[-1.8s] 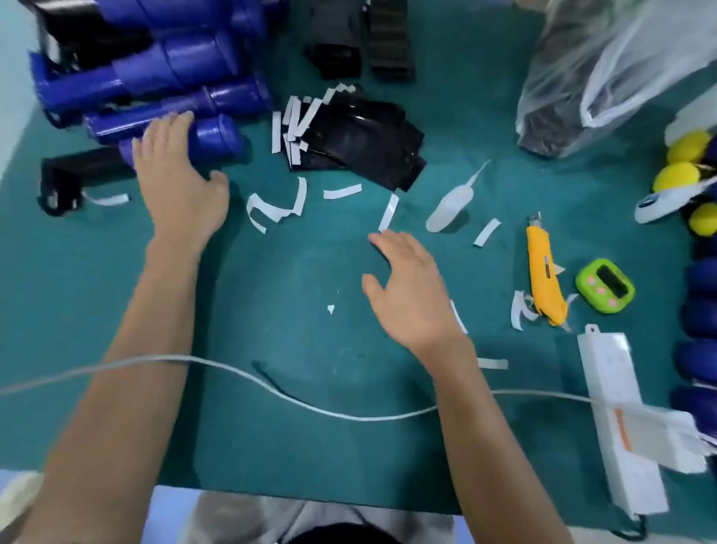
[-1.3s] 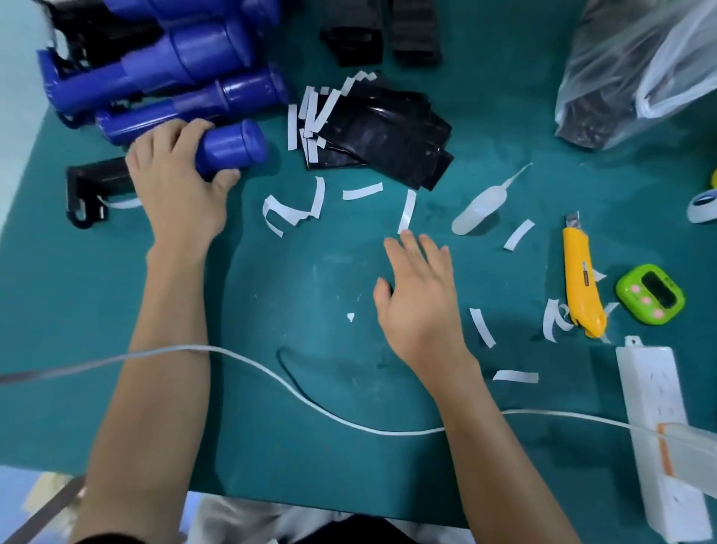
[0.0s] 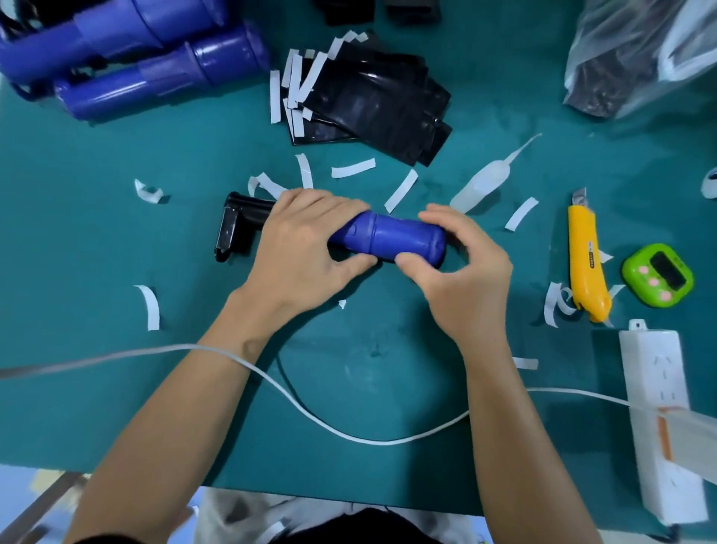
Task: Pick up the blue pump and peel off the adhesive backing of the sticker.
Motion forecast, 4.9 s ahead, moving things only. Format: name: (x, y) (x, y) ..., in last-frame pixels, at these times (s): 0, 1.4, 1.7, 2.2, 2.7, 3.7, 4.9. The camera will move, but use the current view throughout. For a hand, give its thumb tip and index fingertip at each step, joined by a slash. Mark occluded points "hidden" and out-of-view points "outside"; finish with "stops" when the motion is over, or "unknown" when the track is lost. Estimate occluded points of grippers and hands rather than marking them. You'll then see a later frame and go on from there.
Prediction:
black ProTaper sticker: (373, 114) (362, 97) (361, 100) (397, 269) (393, 311) (403, 312) (391, 318)
white sticker backing strip: (311, 77) (309, 83) (322, 116) (347, 176) (376, 244) (399, 249) (395, 248)
left hand: (368, 254)/(356, 211) (369, 244)/(353, 200) (370, 232)/(351, 183) (369, 267)/(377, 282) (396, 288)/(394, 257) (367, 263)/(378, 240) (365, 280)/(376, 272)
right hand: (411, 255)/(424, 220) (386, 113)/(364, 94) (407, 123)/(375, 116) (421, 269)/(443, 257) (406, 271)/(377, 277) (401, 269)/(394, 260) (384, 270)/(382, 271)

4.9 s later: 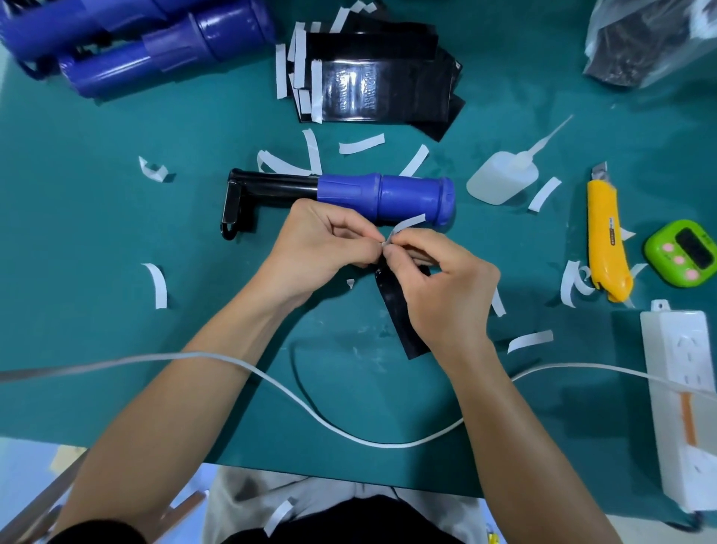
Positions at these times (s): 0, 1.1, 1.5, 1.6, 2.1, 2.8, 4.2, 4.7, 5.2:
left hand: (375, 256)/(386, 247) (381, 261)/(389, 259) (384, 256)/(392, 252) (387, 258)/(393, 253) (386, 259)/(393, 255) (386, 262)/(395, 256) (389, 257)/(393, 254) (385, 261)/(389, 258) (387, 264)/(393, 260)
right hand: (394, 246)/(392, 247) (396, 256)/(387, 257) (397, 253)/(387, 252) (396, 254)/(388, 250) (398, 257)/(386, 253) (400, 255)/(385, 251) (396, 256)/(388, 250) (397, 260)/(387, 256) (402, 258)/(388, 258)

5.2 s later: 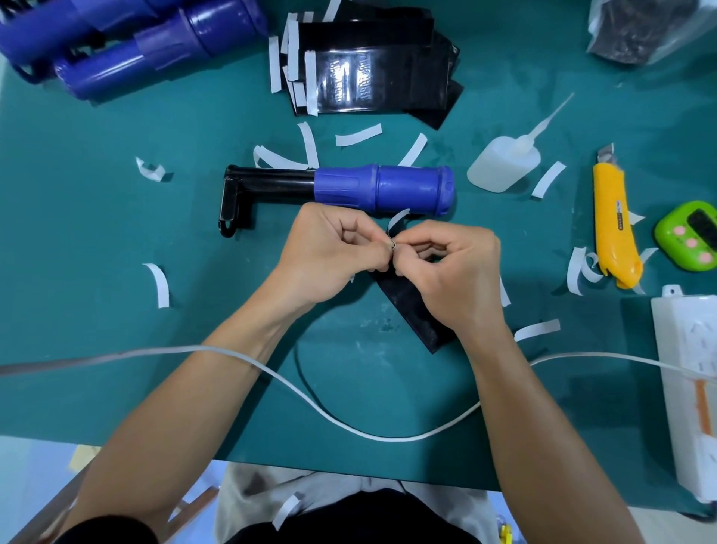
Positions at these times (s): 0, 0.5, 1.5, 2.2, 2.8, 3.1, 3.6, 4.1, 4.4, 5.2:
left hand: (387, 257)/(393, 253) (388, 259)/(393, 253) (387, 257)/(393, 250) (382, 251)/(390, 246) (379, 252)/(386, 247) (379, 254)/(386, 250) (374, 252)/(377, 248) (376, 254)/(382, 249) (370, 249)/(375, 246) (363, 246)/(372, 249)
right hand: (402, 250)/(388, 251) (404, 248)/(392, 249) (399, 244)/(391, 247) (400, 239)/(392, 240) (397, 245)/(389, 247) (394, 247)/(389, 250) (387, 251)/(383, 251) (392, 250)/(385, 252) (383, 250)/(379, 246) (382, 245)/(376, 245)

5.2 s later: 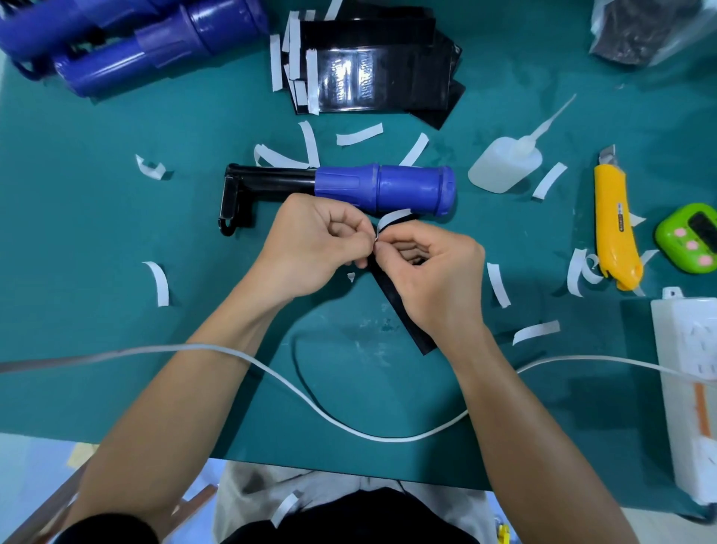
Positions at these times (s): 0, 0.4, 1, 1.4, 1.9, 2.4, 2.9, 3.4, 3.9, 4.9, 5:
black ProTaper sticker: (395, 289) (401, 291) (402, 292) (405, 292) (403, 293) (394, 288) (402, 292) (401, 292) (387, 287) (401, 228) (402, 229)
white sticker backing strip: (392, 218) (395, 219) (394, 214) (395, 213) (396, 214) (392, 212) (393, 211) (395, 212) (393, 215) (405, 240) (405, 243)
left hand: (363, 246)/(372, 249) (374, 244)/(382, 250) (379, 244)/(384, 251) (387, 244)/(389, 248) (386, 243)/(390, 252) (381, 243)/(389, 248) (383, 244)/(390, 247) (386, 245)/(389, 250) (377, 246)/(387, 248) (370, 231)/(379, 231) (372, 229)/(379, 233)
right hand: (382, 245)/(376, 245) (387, 244)/(383, 241) (394, 249)/(384, 244) (391, 248)/(386, 244) (399, 249)/(384, 251) (400, 245)/(393, 252) (393, 254)/(386, 247) (401, 252)/(391, 252) (390, 255)/(384, 246) (425, 225)/(420, 226) (416, 232)/(413, 243)

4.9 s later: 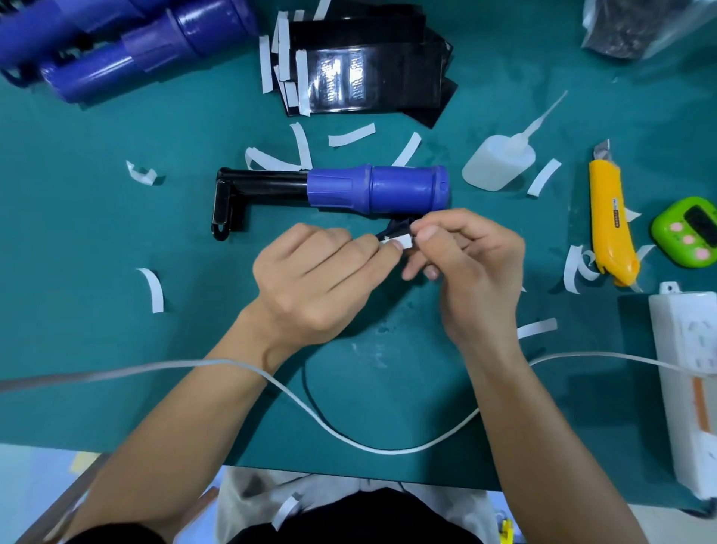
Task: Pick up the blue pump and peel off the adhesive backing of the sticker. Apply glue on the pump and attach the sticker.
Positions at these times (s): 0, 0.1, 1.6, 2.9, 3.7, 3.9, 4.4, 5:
blue pump with black handle: (330, 188) (330, 188) (330, 188) (331, 189) (330, 187) (324, 173) (290, 175) (334, 185)
black ProTaper sticker: (394, 230) (395, 230) (384, 225) (421, 253) stops
white sticker backing strip: (399, 241) (400, 245) (393, 242) (212, 147) stops
translucent glue bottle: (499, 162) (499, 162) (499, 162) (499, 162) (534, 172) (505, 175) (469, 205) (532, 176)
left hand: (363, 234)/(372, 233) (365, 231)/(372, 236) (380, 231)/(378, 239) (358, 209)/(347, 153) (371, 211)/(349, 167) (355, 196)/(329, 148) (324, 187)/(301, 141) (371, 211)/(351, 149)
right hand: (418, 227)/(412, 228) (410, 233)/(407, 245) (394, 243)/(395, 244) (549, 190)/(576, 150) (515, 176)/(518, 149) (498, 170)/(486, 151) (471, 205)/(481, 214) (516, 195)/(511, 165)

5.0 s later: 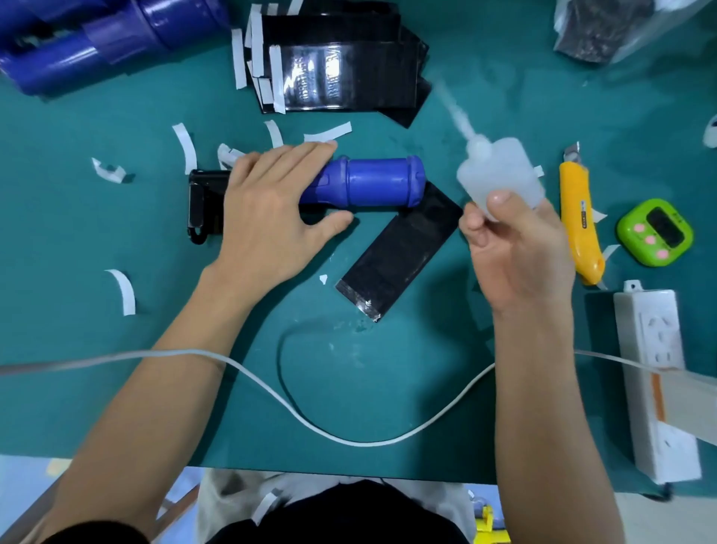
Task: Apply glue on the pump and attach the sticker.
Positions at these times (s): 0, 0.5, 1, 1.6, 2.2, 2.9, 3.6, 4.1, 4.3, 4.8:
translucent glue bottle: (501, 179) (544, 163) (536, 89) (491, 140) (460, 160) (459, 159) (467, 157) (477, 152) (479, 151) (494, 144)
left hand: (347, 211)/(326, 148) (349, 203)/(329, 159) (351, 201)/(331, 159) (352, 218)/(330, 177) stops
right hand: (487, 197)/(482, 168) (538, 168)/(526, 155) (493, 86)/(479, 100) (437, 120)/(428, 169) (398, 153)/(405, 187) (399, 150)/(409, 185) (406, 147)/(417, 180) (415, 145)/(430, 182) (418, 145)/(436, 179) (437, 138)/(453, 170)

